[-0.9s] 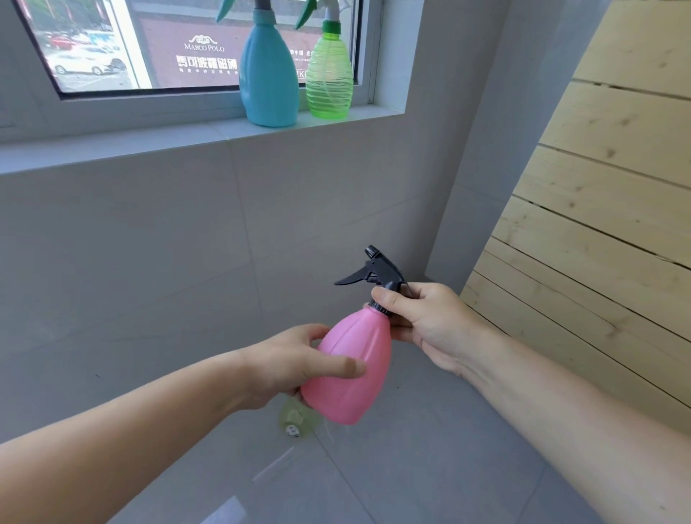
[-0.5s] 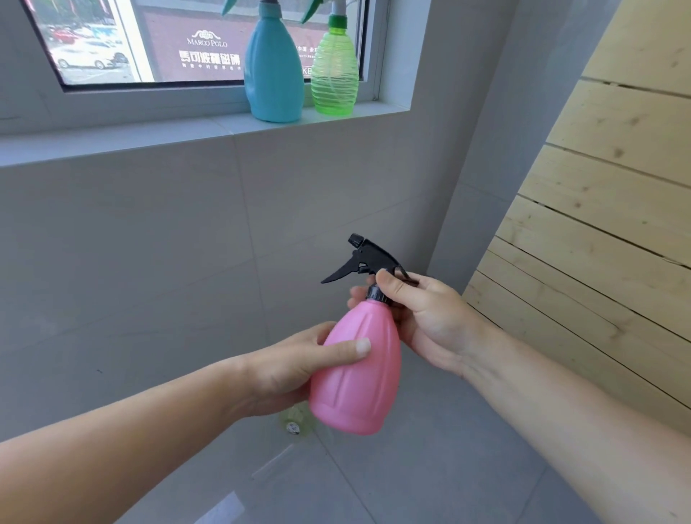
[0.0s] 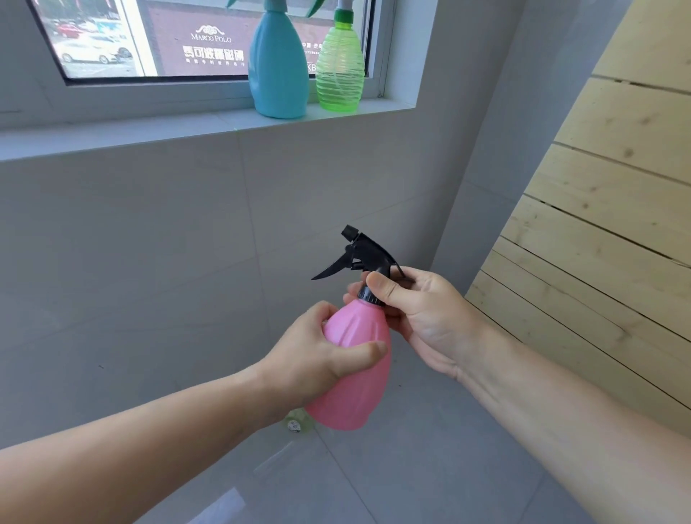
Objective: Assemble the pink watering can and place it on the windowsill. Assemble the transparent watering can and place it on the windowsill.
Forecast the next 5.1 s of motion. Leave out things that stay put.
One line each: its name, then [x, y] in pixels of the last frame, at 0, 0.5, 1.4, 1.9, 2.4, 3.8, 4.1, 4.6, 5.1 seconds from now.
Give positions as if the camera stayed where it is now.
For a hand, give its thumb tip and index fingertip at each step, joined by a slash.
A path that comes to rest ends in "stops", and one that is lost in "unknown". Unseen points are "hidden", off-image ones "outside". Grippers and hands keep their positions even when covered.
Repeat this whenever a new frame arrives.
pink spray bottle body: [352, 365] [361, 326] [203, 77] [204, 77] [196, 71] stops
black trigger spray head: [364, 254] [361, 208] outside outside stops
transparent yellow-green bottle body: [297, 421] [297, 421] [297, 421] hidden hidden [302, 420] [306, 414] [306, 369] [303, 365]
gray and pale green spray head with tube: hidden hidden hidden [276, 320] [276, 320] [327, 354] [334, 345] [411, 232] [466, 180]
left hand: [389, 351]/[356, 333] [361, 329]/[357, 294] [205, 74]/[181, 46] [201, 75]/[169, 54] [191, 65]/[144, 50] [312, 405]/[297, 400] [318, 398]/[300, 397] [317, 376]/[309, 354] [313, 383]/[305, 342]
right hand: [367, 278]/[362, 281] [375, 232]/[364, 233] [199, 86]/[220, 52] [200, 94]/[219, 54] [208, 98]/[241, 58] [323, 362]/[337, 361] [332, 357]/[337, 353] [405, 246]/[410, 242] [442, 201]/[446, 194]

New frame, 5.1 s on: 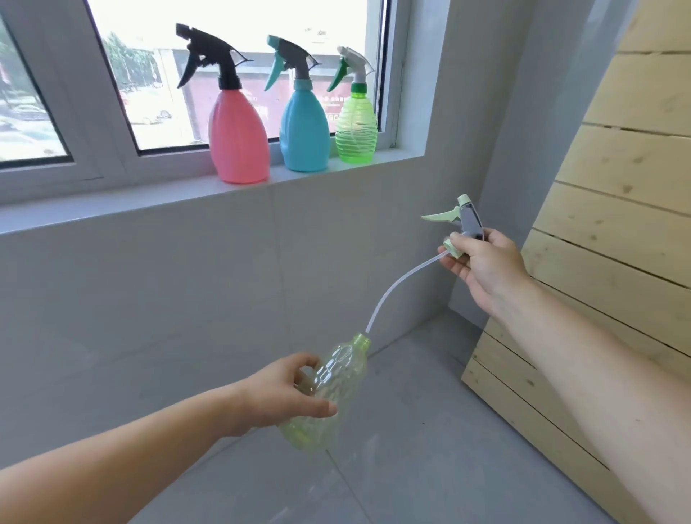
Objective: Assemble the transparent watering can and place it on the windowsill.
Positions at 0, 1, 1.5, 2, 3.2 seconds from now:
transparent yellow-green bottle body: [327, 392] [338, 386] [339, 367] [336, 366] [217, 183]
gray and pale green spray head with tube: [465, 221] [405, 288] [400, 280] [394, 283] [89, 8]
left hand: [337, 408]/[329, 370] [352, 386]/[363, 373] [355, 375]/[360, 357] [356, 374]/[358, 349] [210, 196]/[207, 175]
right hand: [451, 237]/[455, 232] [400, 322]/[392, 308] [387, 294]/[386, 295] [381, 294]/[384, 300] [235, 204]/[238, 179]

